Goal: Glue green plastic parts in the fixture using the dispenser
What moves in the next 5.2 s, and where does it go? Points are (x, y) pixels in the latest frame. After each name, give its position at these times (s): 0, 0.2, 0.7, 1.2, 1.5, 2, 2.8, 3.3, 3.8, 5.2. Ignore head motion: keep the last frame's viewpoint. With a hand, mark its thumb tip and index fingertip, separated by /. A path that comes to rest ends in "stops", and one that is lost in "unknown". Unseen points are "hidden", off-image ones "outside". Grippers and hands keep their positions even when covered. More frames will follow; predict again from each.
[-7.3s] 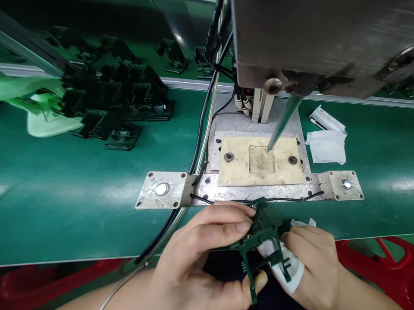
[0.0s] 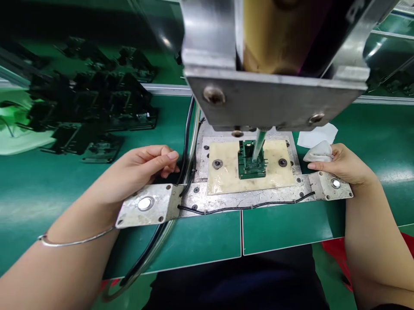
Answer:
white wiping cloth: (319, 152) (319, 152) (318, 153) (320, 150) (322, 148) (324, 148) outside outside hidden (262, 258)
green plastic part: (252, 160) (252, 160) (252, 160) (244, 237) (258, 280) (264, 299) outside outside outside (240, 263)
left hand: (186, 155)/(168, 169) (183, 160)/(175, 150) (255, 171)/(248, 154) (224, 195)/(235, 167) outside/(239, 294) (259, 309)/(281, 292) unknown

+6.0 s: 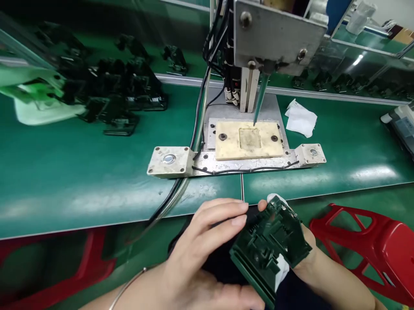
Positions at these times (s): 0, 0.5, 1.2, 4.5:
white wiping cloth: (279, 263) (288, 166) (281, 211) (333, 126)
green plastic part: (270, 245) (284, 212) (260, 172) hidden
left hand: (252, 305)/(242, 215) (257, 268)/(270, 162) (258, 204)/(249, 155) (208, 131)/(213, 114)
right hand: (283, 225)/(254, 210) (325, 219)/(268, 189) (274, 200)/(279, 213) (325, 115)/(324, 121)

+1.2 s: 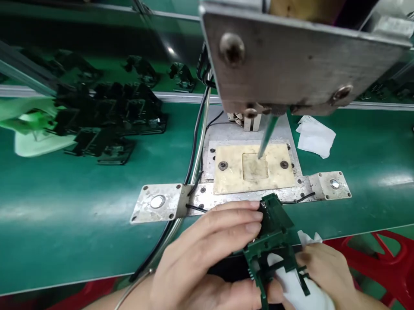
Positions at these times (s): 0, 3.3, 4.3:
white wiping cloth: (299, 282) (359, 146) (328, 163)
green plastic part: hidden (209, 176) (258, 162)
left hand: (268, 284)/(257, 231) (204, 174)/(212, 148) (194, 169)/(183, 141)
right hand: (289, 263)/(297, 281) (349, 133)/(346, 139) (326, 189)/(321, 176)

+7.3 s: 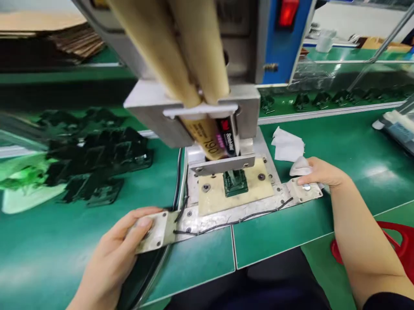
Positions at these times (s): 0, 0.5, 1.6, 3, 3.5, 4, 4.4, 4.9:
green plastic part: hidden hidden hidden hidden hidden (210, 215) (233, 178) (234, 182)
left hand: (155, 215)/(160, 216) (154, 215)/(162, 216) (230, 197)/(219, 165) unknown
right hand: (295, 184)/(297, 178) (298, 184)/(301, 177) (298, 185)/(302, 179) (294, 187)/(300, 179) (293, 186)/(302, 180) (293, 186)/(298, 179) (293, 186)/(297, 179) (300, 193)/(296, 181)

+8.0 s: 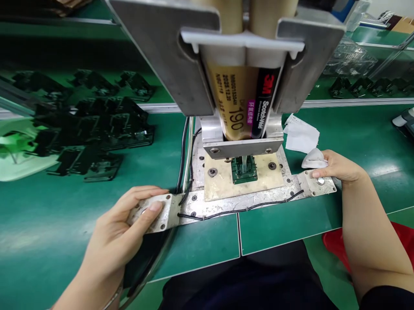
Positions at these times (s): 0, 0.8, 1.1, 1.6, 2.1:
left hand: (161, 199)/(165, 197) (162, 201)/(168, 198) (160, 200)/(164, 196) (247, 180)/(233, 151) unknown
right hand: (309, 176)/(310, 170) (309, 176)/(312, 172) (308, 177)/(311, 172) (308, 177)/(313, 172) (307, 167)/(315, 167)

